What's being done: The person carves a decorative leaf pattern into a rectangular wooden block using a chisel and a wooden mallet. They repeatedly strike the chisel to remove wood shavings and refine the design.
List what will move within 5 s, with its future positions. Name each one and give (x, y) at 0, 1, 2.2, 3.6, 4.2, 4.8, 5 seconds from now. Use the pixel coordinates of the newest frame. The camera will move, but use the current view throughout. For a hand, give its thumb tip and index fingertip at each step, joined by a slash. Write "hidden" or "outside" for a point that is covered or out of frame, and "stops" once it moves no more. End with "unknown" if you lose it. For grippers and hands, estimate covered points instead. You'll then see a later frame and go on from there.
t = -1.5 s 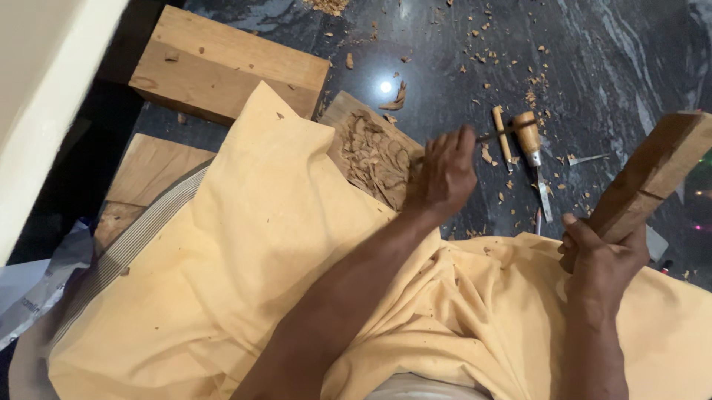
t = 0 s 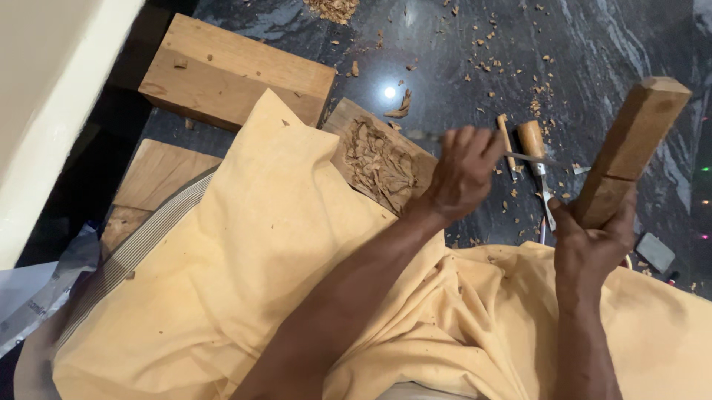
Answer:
wooden block mallet: (629, 153) (589, 115) (558, 101) (492, 203) stops
thin dark metal chisel: (498, 152) (480, 131) (475, 117) (379, 82) (397, 85) (389, 84) (397, 96)
left hand: (485, 152)/(500, 141) (477, 138)/(480, 132) (475, 122)/(479, 108) (386, 111)/(385, 109) (399, 126)/(401, 125) (404, 123)/(408, 122) (403, 133)/(408, 133)
right hand: (554, 201)/(614, 170) (565, 175)/(626, 119) (568, 169)/(600, 112) (488, 254)/(510, 221) (483, 252)/(506, 223) stops

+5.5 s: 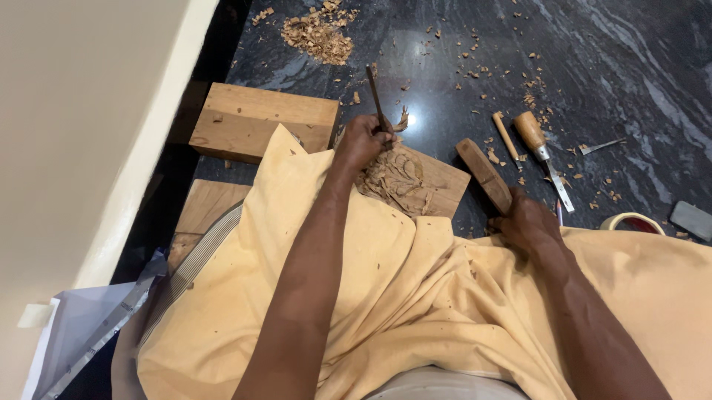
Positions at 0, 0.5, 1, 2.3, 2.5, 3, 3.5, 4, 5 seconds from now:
wooden block mallet: (485, 177) (489, 173) (442, 120) (531, 119) (567, 86) (630, 81) (508, 81) (435, 117) (503, 161)
thin dark metal chisel: (377, 104) (391, 112) (401, 139) (384, 121) (404, 136) (375, 116) (398, 132) (400, 142) (350, 96)
left hand: (390, 134)/(393, 135) (391, 139)/(398, 139) (395, 144)/(398, 146) (396, 143)/(396, 141) (401, 145)/(404, 141) (390, 135)/(390, 136) (397, 145)/(400, 142) (398, 146)/(403, 139) (368, 115)/(372, 115)
right hand: (491, 224)/(505, 192) (493, 217)/(508, 197) (495, 146)/(509, 115) (511, 179)/(547, 159) (526, 144)/(576, 126) (545, 140)/(606, 131) (494, 133)/(532, 109) (487, 158)/(488, 118) (494, 216)/(517, 194)

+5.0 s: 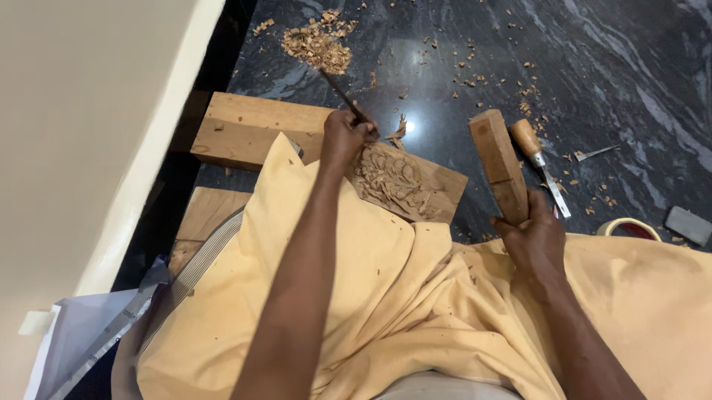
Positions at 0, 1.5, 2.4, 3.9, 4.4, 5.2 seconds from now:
wooden block mallet: (501, 167) (494, 169) (498, 166) (480, 148) (483, 147) (424, 130)
thin dark metal chisel: (349, 103) (365, 119) (368, 121) (342, 130) (362, 130) (389, 147)
left hand: (368, 122)/(371, 122) (382, 137)/(381, 142) (382, 136)/(383, 138) (371, 135)/(374, 139) (378, 141)/(382, 145) (387, 152)/(391, 141)
right hand: (493, 220)/(515, 199) (490, 222)/(513, 196) (491, 220)/(513, 196) (471, 201)/(503, 158) (479, 205)/(505, 161) (469, 174)/(470, 125)

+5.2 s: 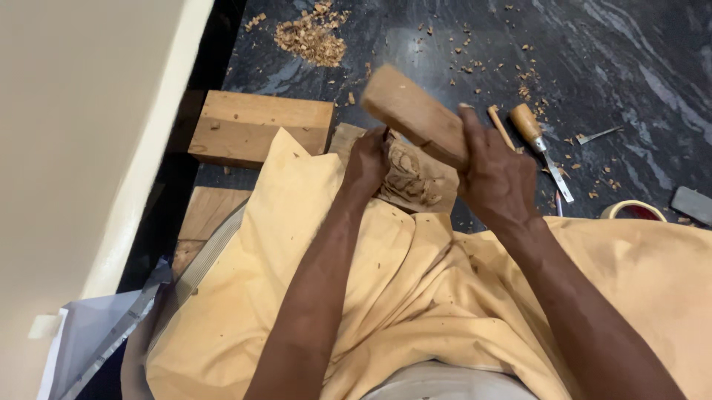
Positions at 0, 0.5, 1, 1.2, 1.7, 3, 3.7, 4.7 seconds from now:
wooden block mallet: (418, 117) (497, 145) (489, 147) (485, 146) (386, 106) (481, 153) (483, 119) (488, 143)
thin dark metal chisel: (386, 136) (338, 117) (353, 116) (362, 116) (373, 137) (339, 119) (360, 119) (318, 124)
left hand: (385, 141)/(388, 129) (366, 125)/(368, 124) (369, 129)/(374, 130) (373, 132)/(378, 130) (378, 134)/(384, 127) (362, 126)/(363, 129) (372, 130)/(372, 129) (341, 120)/(345, 121)
right hand: (467, 160)/(465, 108) (486, 201)/(512, 162) (484, 203)/(509, 161) (481, 200)/(506, 156) (456, 140)/(440, 79) (481, 210)/(504, 161) (480, 181)/(520, 122) (476, 200)/(505, 156)

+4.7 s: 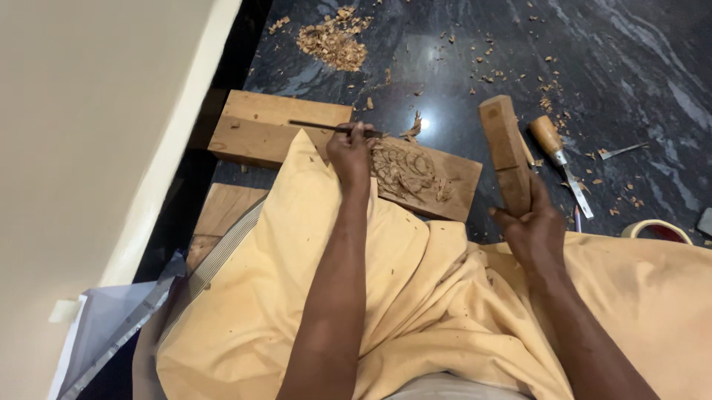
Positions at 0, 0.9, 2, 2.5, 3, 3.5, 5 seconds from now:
wooden block mallet: (506, 156) (498, 158) (491, 164) (515, 162) (525, 166) (522, 164) (517, 166)
thin dark metal chisel: (336, 129) (348, 126) (333, 120) (318, 131) (338, 123) (347, 121) (357, 123)
left hand: (359, 126)/(363, 127) (373, 129)/(378, 125) (353, 113)/(361, 111) (334, 123)/(337, 118) (353, 123)/(358, 122) (367, 122)/(372, 120) (372, 124)/(375, 128)
right hand: (492, 211)/(523, 168) (492, 213)/(517, 168) (489, 218)/(514, 173) (499, 214)/(526, 182) (496, 212)/(508, 202) (494, 213)/(511, 198) (491, 215)/(510, 195)

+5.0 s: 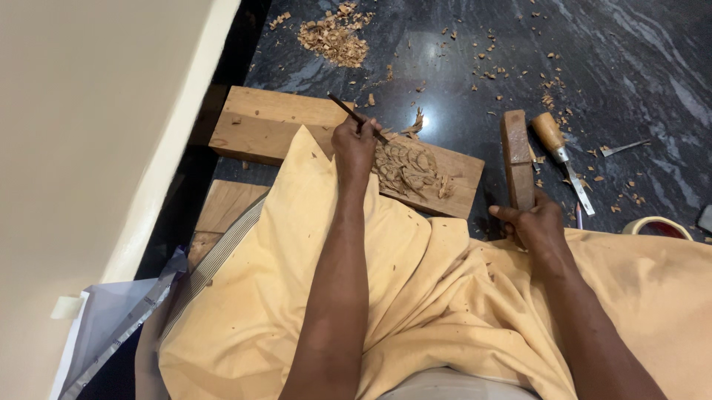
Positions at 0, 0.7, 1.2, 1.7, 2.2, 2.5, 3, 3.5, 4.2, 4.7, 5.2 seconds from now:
wooden block mallet: (518, 163) (504, 111) (410, 122) (484, 150) (516, 157) (528, 151) (524, 154) (521, 145) (527, 2) (498, 14) (501, 23)
thin dark metal chisel: (358, 119) (380, 117) (361, 115) (342, 113) (357, 114) (367, 81) (398, 75) (417, 79) (418, 83) (416, 87) (409, 72)
left hand: (373, 120)/(376, 124) (390, 125)/(387, 123) (395, 135)/(397, 128) (355, 112)/(360, 113) (371, 112)/(379, 114) (378, 78)/(387, 74) (402, 72)/(408, 69) (407, 119)/(414, 115) (408, 122)/(414, 119) (404, 126)/(413, 121) (405, 112)/(409, 103)
right hand: (492, 212)/(511, 192) (492, 181)/(544, 121) (463, 155)/(458, 105) (477, 201)/(505, 153) (485, 200)/(498, 195) (497, 194)/(514, 189) (496, 195)/(511, 188) (492, 189)/(509, 186) (491, 35)/outside (487, 57)/(499, 11) (489, 71)/(506, 15)

